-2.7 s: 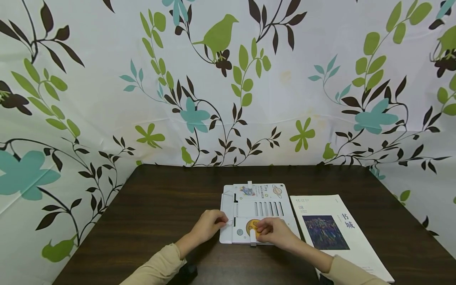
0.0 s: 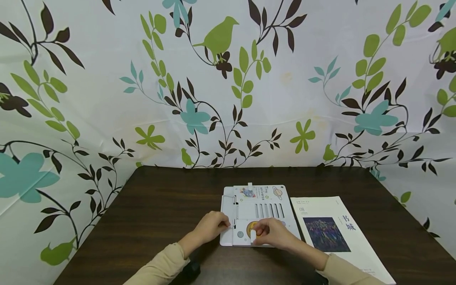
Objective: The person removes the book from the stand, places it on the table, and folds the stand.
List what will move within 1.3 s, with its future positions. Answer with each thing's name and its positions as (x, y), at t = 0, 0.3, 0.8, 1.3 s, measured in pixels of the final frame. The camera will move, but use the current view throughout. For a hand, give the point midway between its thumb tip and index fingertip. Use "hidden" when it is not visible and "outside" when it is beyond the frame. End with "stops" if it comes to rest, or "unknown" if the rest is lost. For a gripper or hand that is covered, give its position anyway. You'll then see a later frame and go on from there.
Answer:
right hand: (252, 242) (253, 222) (253, 189) (250, 188)

